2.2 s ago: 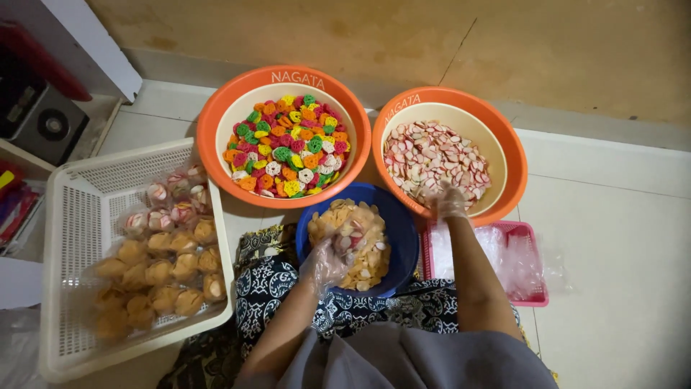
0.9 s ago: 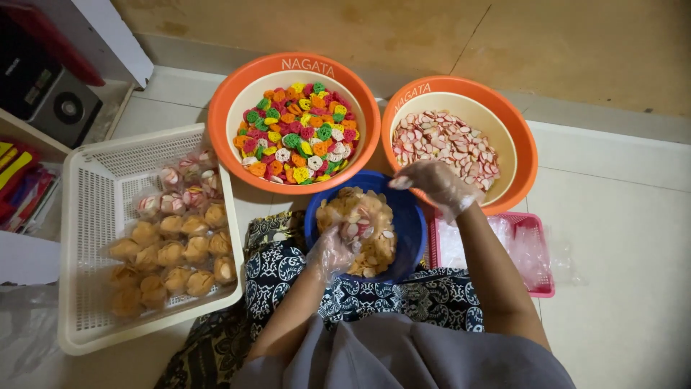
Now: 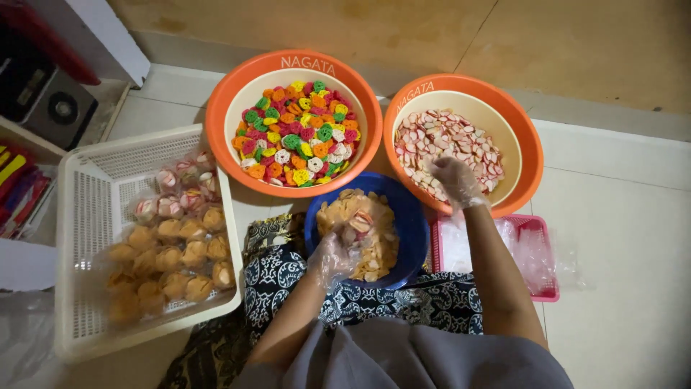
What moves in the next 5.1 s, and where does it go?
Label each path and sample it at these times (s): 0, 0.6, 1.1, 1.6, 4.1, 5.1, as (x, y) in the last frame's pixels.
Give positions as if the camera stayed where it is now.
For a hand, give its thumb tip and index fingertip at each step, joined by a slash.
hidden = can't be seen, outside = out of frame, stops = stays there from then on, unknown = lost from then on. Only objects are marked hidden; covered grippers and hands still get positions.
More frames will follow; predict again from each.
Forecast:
left hand: (346, 220)/(353, 226) (349, 214)/(354, 224) (352, 220)/(346, 227) (349, 217)/(353, 228) (342, 201)/(343, 230) (337, 216)/(349, 232)
right hand: (426, 171)/(430, 168) (425, 195)/(427, 197) (443, 180)/(447, 180) (401, 194)/(397, 181) (434, 199)/(436, 190) (367, 227)/(361, 208)

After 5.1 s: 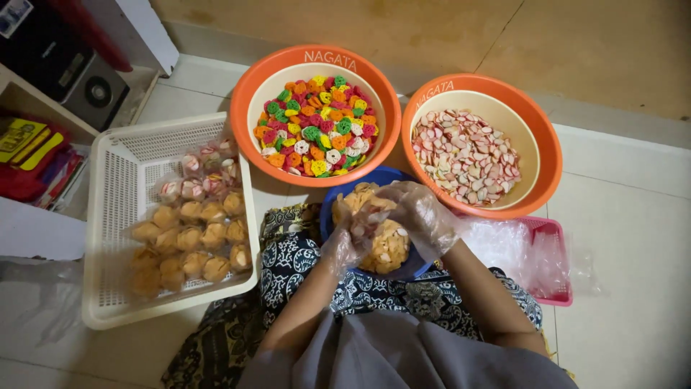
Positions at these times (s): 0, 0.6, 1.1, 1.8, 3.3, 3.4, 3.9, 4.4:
small clear plastic bag of pink-edged crackers: (370, 216) (377, 224) (374, 227) (231, 160) hidden hidden hidden hidden
left hand: (351, 203)/(362, 219) (364, 211)/(373, 225) (368, 216)/(369, 216) (142, 157)/(166, 144) (253, 159)/(249, 164) (299, 171)/(295, 172) (331, 198)/(340, 194) (332, 222)/(342, 211)
right hand: (380, 214)/(375, 195) (381, 224)/(384, 218) (369, 225)/(371, 220) (233, 160)/(237, 158) (303, 198)/(298, 189) (325, 208)/(321, 201) (386, 234)/(382, 231) (397, 224)/(397, 227)

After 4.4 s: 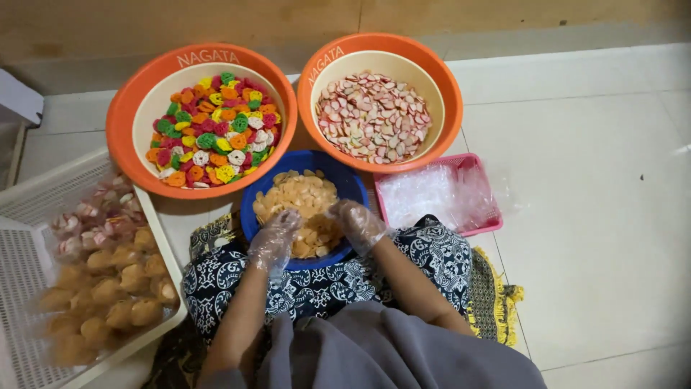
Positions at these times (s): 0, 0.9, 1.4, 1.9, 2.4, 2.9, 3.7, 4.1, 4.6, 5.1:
small clear plastic bag for crackers: hidden hidden (366, 177) (333, 177) (317, 172) (307, 175) (295, 185) stops
left hand: (278, 226)/(285, 212) (323, 205)/(323, 189) (356, 202)/(322, 169) (319, 180)/(321, 178) (299, 170)/(302, 170) (286, 159)/(279, 161) (277, 180)/(284, 185) (280, 186)/(285, 189) (277, 182)/(285, 184) (283, 182)/(286, 185)
right hand: (336, 208)/(339, 211) (398, 179)/(404, 179) (380, 164)/(385, 159) (350, 174)/(354, 168) (336, 171)/(332, 147) (327, 177)/(329, 171) (369, 164)/(380, 165) (362, 160)/(357, 162) (370, 164)/(374, 157) (353, 152)/(353, 144)

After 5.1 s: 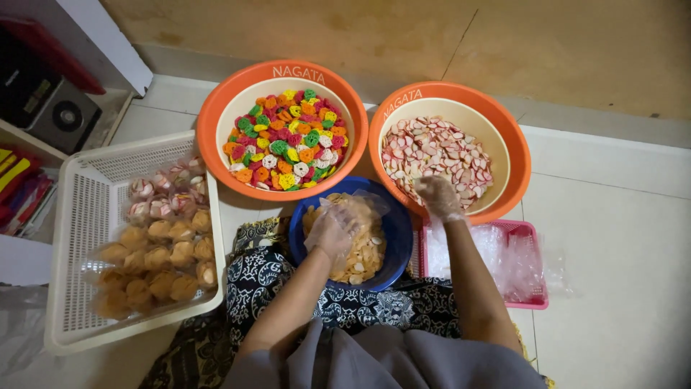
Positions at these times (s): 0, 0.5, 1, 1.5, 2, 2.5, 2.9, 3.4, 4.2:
left hand: (341, 204)/(342, 208) (336, 210)/(339, 213) (336, 213)/(338, 215) (334, 211)/(338, 213) (343, 208)/(342, 207) (351, 223)/(343, 207) (359, 228)/(348, 213) (362, 215)/(358, 203) (339, 204)/(338, 221)
right hand: (414, 193)/(415, 185) (375, 204)/(378, 201) (369, 208)/(377, 202) (376, 204)/(385, 198) (372, 204)/(382, 199) (371, 204)/(381, 199) (372, 215)/(372, 217) (370, 222)/(372, 215) (433, 203)/(433, 201)

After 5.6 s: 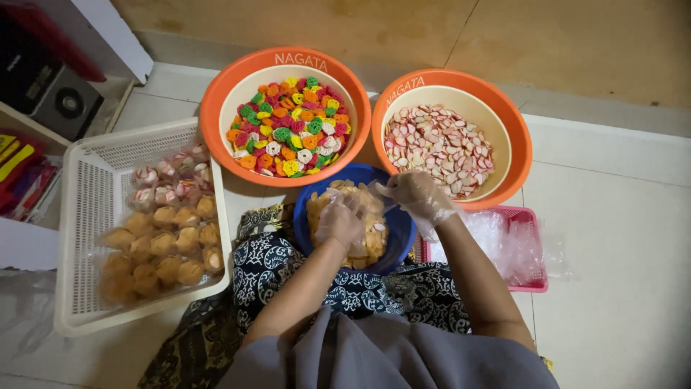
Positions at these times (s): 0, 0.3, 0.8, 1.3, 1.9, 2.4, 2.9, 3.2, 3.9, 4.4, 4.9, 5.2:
small clear plastic bag for crackers: (362, 201) (364, 203) (367, 205) (369, 205) (359, 199) (361, 200) (367, 198) (372, 198) (372, 205) (373, 200) (358, 232) (347, 226)
left hand: (363, 213)/(350, 208) (348, 199)/(351, 203) (353, 205)/(358, 200) (360, 197)/(359, 200) (350, 198)/(351, 203) (353, 195)/(352, 200) (351, 192)/(355, 191) (354, 191)/(355, 194) (356, 200)/(366, 197) (354, 192)/(366, 196) (354, 215)/(364, 226) (343, 209)/(346, 218)
right hand: (381, 190)/(383, 191) (377, 192)/(375, 186) (382, 192)/(380, 183) (404, 152)/(407, 155) (410, 186)/(412, 188) (430, 184)/(433, 176) (409, 181)/(407, 162) (394, 194)/(395, 177) (378, 196)/(379, 185) (383, 188)/(377, 171) (362, 216)/(362, 211) (375, 189)/(374, 183)

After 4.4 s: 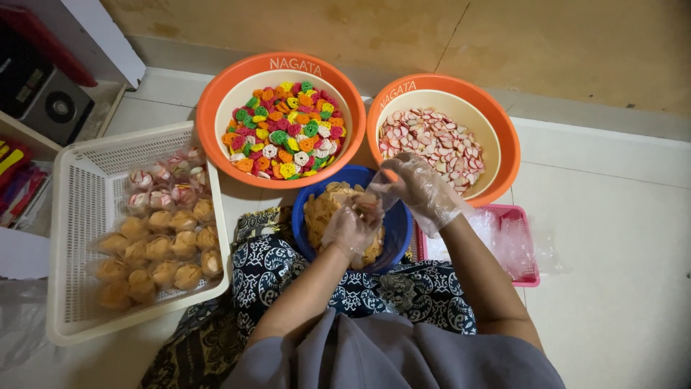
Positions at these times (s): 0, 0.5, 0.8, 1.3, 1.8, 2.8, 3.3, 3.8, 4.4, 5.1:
small clear plastic bag for crackers: (370, 202) (355, 234) (344, 229) (348, 224) (347, 231) (346, 221) (354, 206) (364, 199) (368, 198) (376, 209)
left hand: (351, 195)/(363, 198) (351, 217)/(361, 228) (340, 212)/(342, 221) (335, 214)/(344, 220) (334, 223)/(341, 223) (335, 207)/(338, 215) (346, 202)/(348, 206) (357, 200)/(356, 202) (376, 206)/(354, 202) (360, 200)/(365, 198)
right hand: (380, 190)/(373, 173) (359, 218)/(358, 214) (371, 192)/(369, 186) (459, 155)/(464, 159) (406, 169)/(415, 154) (392, 185)/(397, 177) (420, 172)/(423, 170) (416, 166)/(421, 154) (393, 179)/(390, 173) (386, 188)/(384, 184)

